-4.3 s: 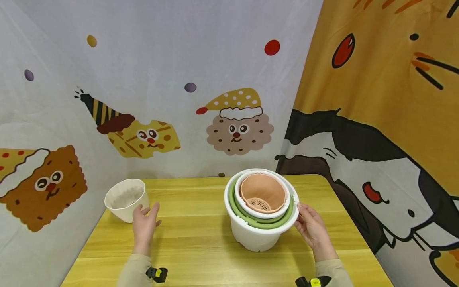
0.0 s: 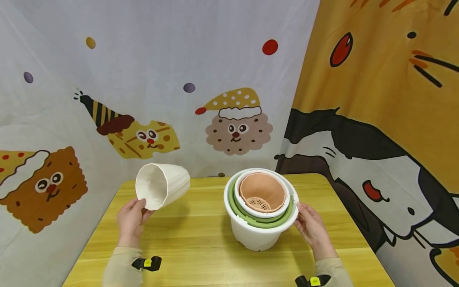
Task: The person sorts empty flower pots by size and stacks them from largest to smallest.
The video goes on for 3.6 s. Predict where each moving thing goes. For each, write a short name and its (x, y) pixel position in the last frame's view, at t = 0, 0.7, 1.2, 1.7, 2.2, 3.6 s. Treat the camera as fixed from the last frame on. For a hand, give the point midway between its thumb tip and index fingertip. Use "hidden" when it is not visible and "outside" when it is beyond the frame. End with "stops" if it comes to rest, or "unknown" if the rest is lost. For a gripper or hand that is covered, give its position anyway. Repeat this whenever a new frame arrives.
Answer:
small cream-white faceted flower pot: (162, 186) (190, 175) (213, 173) (239, 173) (250, 172) hidden
left hand: (146, 199) (171, 186) (192, 181) (214, 172) (227, 170) unknown

